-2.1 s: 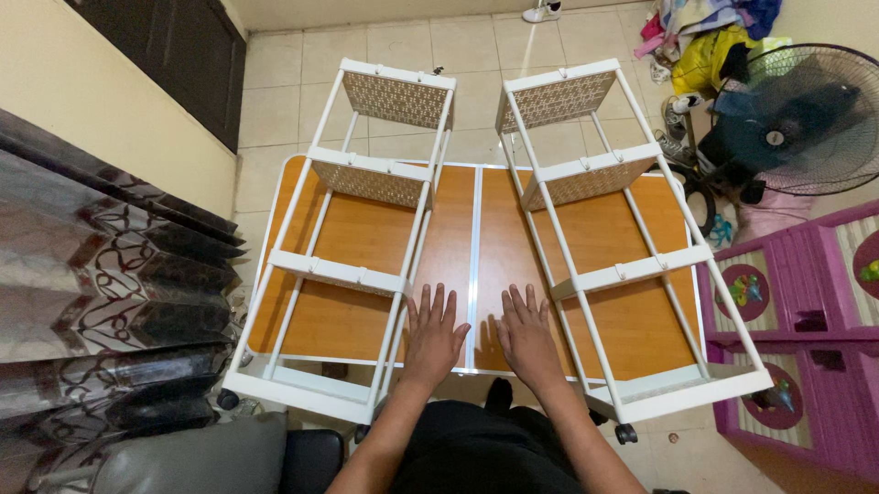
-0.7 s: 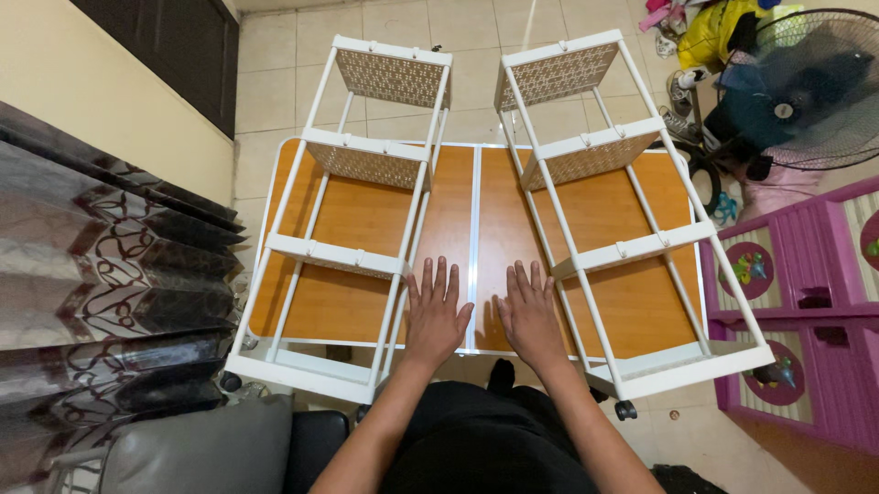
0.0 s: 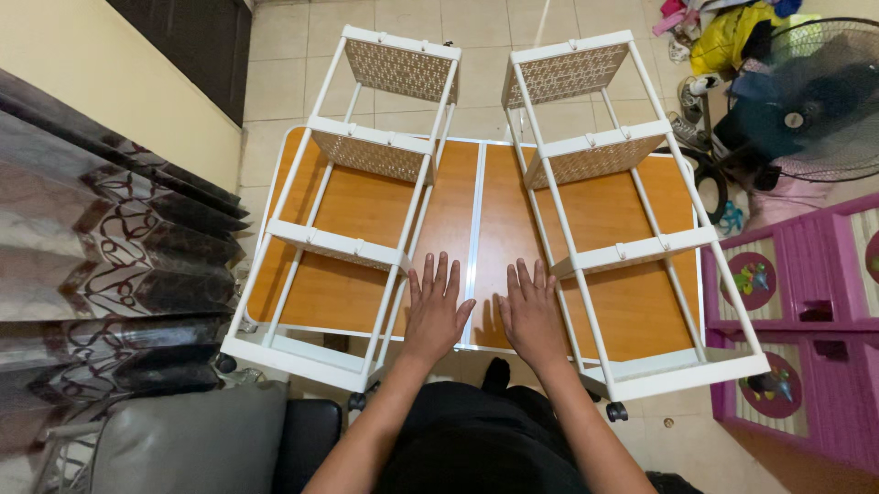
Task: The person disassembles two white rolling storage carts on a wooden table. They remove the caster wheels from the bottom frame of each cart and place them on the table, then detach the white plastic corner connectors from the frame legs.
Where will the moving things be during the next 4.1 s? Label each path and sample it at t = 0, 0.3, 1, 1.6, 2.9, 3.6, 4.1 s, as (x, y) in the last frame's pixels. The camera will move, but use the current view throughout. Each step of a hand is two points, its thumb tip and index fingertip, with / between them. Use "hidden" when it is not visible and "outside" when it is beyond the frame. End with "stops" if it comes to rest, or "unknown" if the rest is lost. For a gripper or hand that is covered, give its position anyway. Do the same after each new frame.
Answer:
left hand: (472, 301)/(453, 262) (475, 310)/(457, 275) (433, 330)/(420, 299) (283, 333)/(262, 303) (262, 335)/(264, 327) (269, 267)/(258, 244) (278, 221)/(287, 224)
right hand: (500, 299)/(513, 270) (512, 305)/(522, 275) (488, 326)/(496, 295) (371, 330)/(387, 296) (386, 310)/(402, 285) (405, 251)/(419, 239) (400, 233)/(398, 236)

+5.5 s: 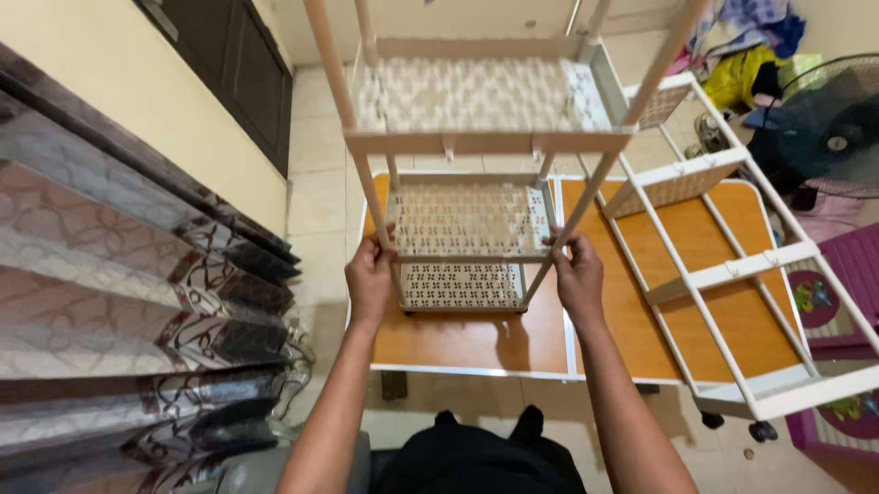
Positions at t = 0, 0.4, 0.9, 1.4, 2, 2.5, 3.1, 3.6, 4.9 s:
white four-tier rolling cart: (477, 167) (478, 193) (478, 194) (479, 190) (476, 178) (472, 191) (470, 192) (458, 187) (511, 179)
left hand: (392, 245)/(392, 234) (395, 256)/(394, 245) (400, 257)/(395, 240) (399, 258)/(394, 234) (402, 249)/(393, 227) (374, 209)/(322, 163) (346, 161)/(324, 122) (524, 260)/(489, 196) (512, 208)/(492, 183)
right hand: (552, 251)/(553, 233) (554, 259)/(553, 247) (556, 259)/(561, 241) (555, 256)/(557, 238) (555, 249)/(562, 227) (625, 183)/(659, 139) (613, 172)/(627, 142) (571, 206)/(582, 171) (541, 226)/(543, 183)

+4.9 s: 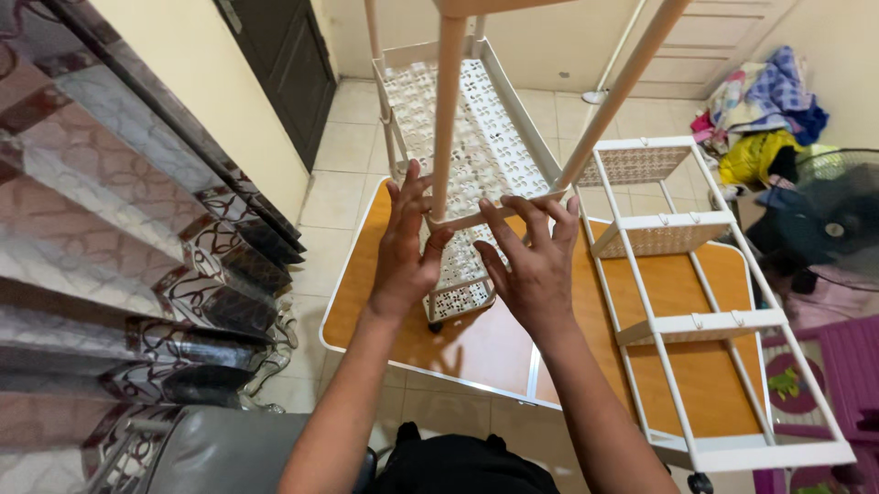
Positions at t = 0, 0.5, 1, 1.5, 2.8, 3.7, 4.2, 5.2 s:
white four-tier rolling cart: (460, 199) (439, 208) (443, 195) (443, 203) (467, 202) (461, 231) (474, 223) (473, 222)
left hand: (454, 225)/(440, 199) (414, 225)/(379, 176) (406, 206)/(389, 161) (402, 206)/(380, 161) (436, 231)/(416, 214) (415, 235)/(329, 205) (442, 223)/(383, 162) (469, 242)/(460, 187)
right hand: (482, 247)/(483, 207) (514, 216)/(508, 174) (509, 212)/(507, 177) (500, 234)/(505, 187) (528, 201)/(535, 160) (549, 263)/(545, 220) (558, 276)/(594, 237) (535, 241)/(537, 209)

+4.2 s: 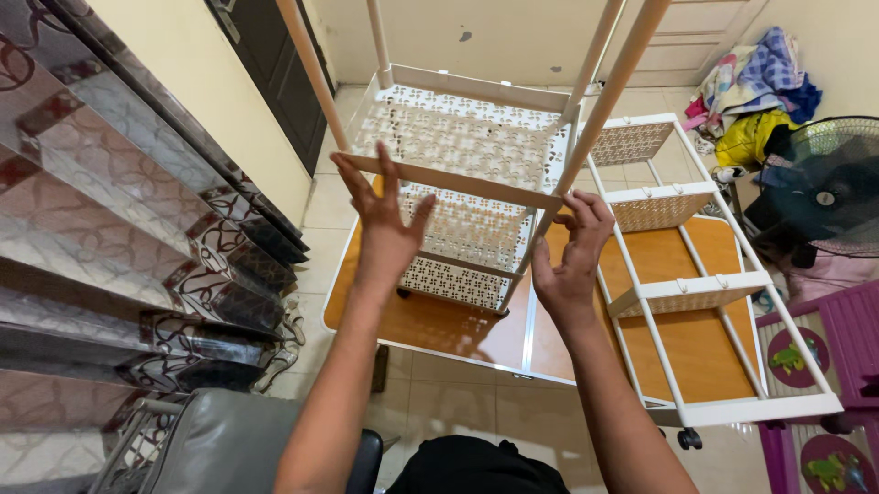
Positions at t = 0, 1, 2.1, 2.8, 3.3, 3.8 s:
left hand: (434, 197)/(378, 139) (459, 213)/(449, 162) (432, 209)/(392, 166) (471, 221)/(453, 195) (424, 224)/(416, 204) (360, 200)/(342, 153)
right hand: (542, 237)/(569, 195) (520, 208)/(518, 175) (468, 237)/(466, 231) (532, 181)/(537, 139) (520, 179)/(521, 137) (554, 175)/(578, 149)

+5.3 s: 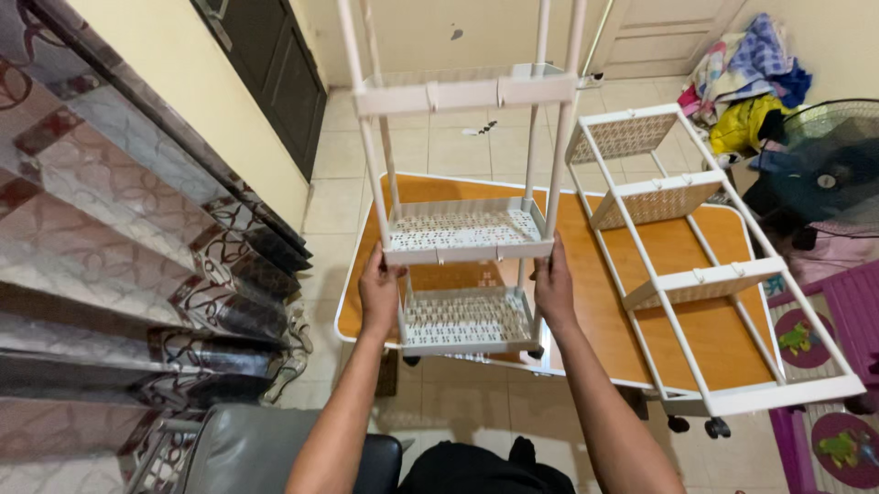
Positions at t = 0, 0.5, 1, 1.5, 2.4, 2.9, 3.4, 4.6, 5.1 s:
white four-tier rolling cart: (466, 167) (452, 209) (463, 254) (464, 250) (461, 251) (471, 243) stops
white four-tier rolling cart: (679, 239) (679, 239) (679, 239) (679, 239) (679, 239) (679, 239) (679, 239) (721, 236) (720, 246)
left hand: (397, 265)/(382, 238) (380, 274)/(366, 251) (395, 295)/(389, 275) (399, 286)/(392, 267) (430, 301)/(425, 272) (429, 306)/(432, 272) (544, 331)/(531, 298) (715, 345)/(677, 300) (703, 359)/(667, 323)
right hand: (538, 257)/(555, 230) (511, 280)/(525, 256) (512, 308)/(523, 287) (512, 297)/(520, 277) (489, 306)/(500, 278) (500, 312)/(515, 284) (614, 330)/(638, 303) (808, 326)/(827, 306) (832, 333)/(824, 321)

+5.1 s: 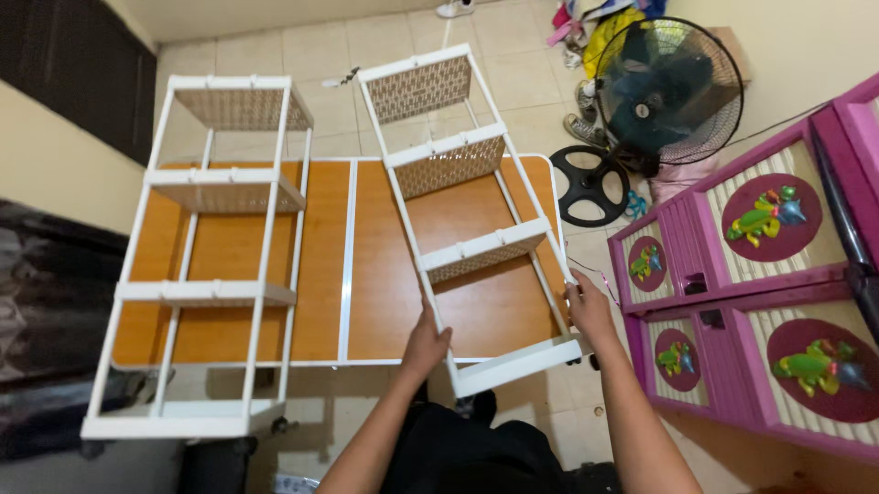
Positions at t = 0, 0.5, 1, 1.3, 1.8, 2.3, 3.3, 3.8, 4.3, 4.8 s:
white four-tier rolling cart: (466, 206) (462, 203) (461, 208) (465, 200) (486, 111) (490, 115) (479, 147) (482, 141) (473, 147) (479, 160)
left hand: (447, 333)/(421, 298) (437, 298)/(421, 271) (419, 260)/(416, 254) (411, 251)/(412, 245) (391, 210)/(393, 190) (398, 214)/(389, 187) (398, 230)/(372, 195) (503, 198)/(491, 132) (506, 185)/(477, 117) (462, 170)/(408, 93)
right hand: (569, 287)/(570, 272) (557, 254)/(559, 241) (537, 218)/(535, 218) (548, 219)/(547, 224) (566, 207)/(572, 178) (556, 211)/(577, 173) (549, 227)/(581, 195) (635, 134)/(676, 84) (610, 162)/(645, 111) (498, 247)/(525, 186)

